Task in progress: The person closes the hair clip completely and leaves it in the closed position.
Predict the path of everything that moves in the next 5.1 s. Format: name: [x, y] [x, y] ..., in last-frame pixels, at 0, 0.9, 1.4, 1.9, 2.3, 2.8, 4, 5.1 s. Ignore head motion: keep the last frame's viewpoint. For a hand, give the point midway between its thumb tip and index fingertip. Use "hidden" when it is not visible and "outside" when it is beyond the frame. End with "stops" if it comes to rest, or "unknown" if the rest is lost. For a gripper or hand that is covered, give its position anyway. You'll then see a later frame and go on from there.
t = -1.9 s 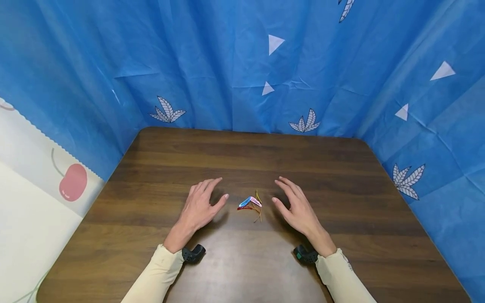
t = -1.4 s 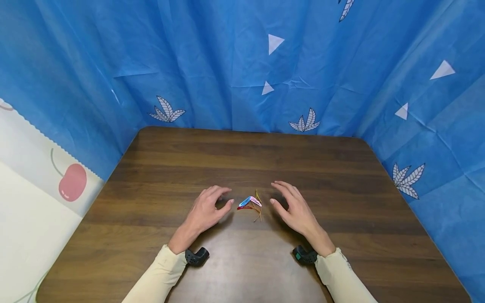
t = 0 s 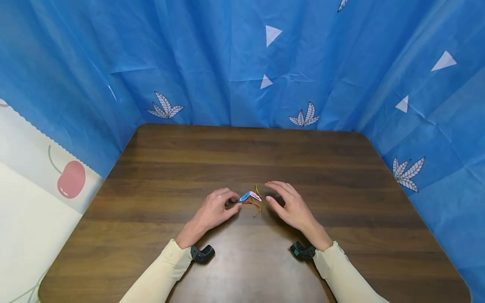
left hand: [239, 205] [238, 205] [239, 204] [243, 206] [246, 209] stops
right hand: [266, 194] [263, 196] [260, 202] [257, 208] [254, 211] stops

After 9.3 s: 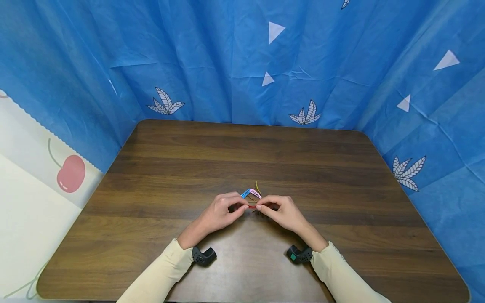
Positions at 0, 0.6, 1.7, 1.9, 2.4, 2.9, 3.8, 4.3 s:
red snap hair clip: [252, 206] [251, 206] [252, 206] [252, 207] [253, 207] [258, 202] [271, 190] [277, 188]
right hand: [256, 209] [256, 210] [257, 209] [256, 209] [257, 209] [263, 204] [275, 192] [281, 189]

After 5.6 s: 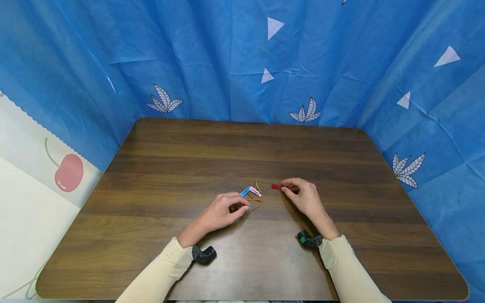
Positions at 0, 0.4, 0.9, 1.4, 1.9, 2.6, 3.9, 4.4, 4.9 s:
right hand: [282, 187] [277, 190] [268, 197] [264, 201] [263, 203] [263, 205] stops

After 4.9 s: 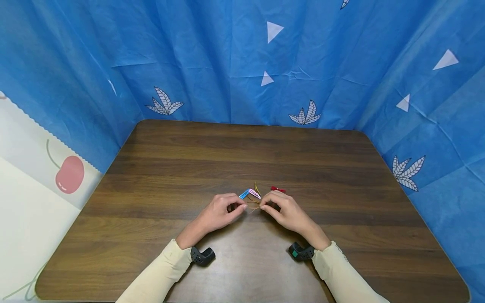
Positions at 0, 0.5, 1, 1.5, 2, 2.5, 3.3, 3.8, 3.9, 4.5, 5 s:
right hand: [261, 210] [260, 210] [257, 210] [256, 215] [255, 213] [256, 211] [255, 214] stops

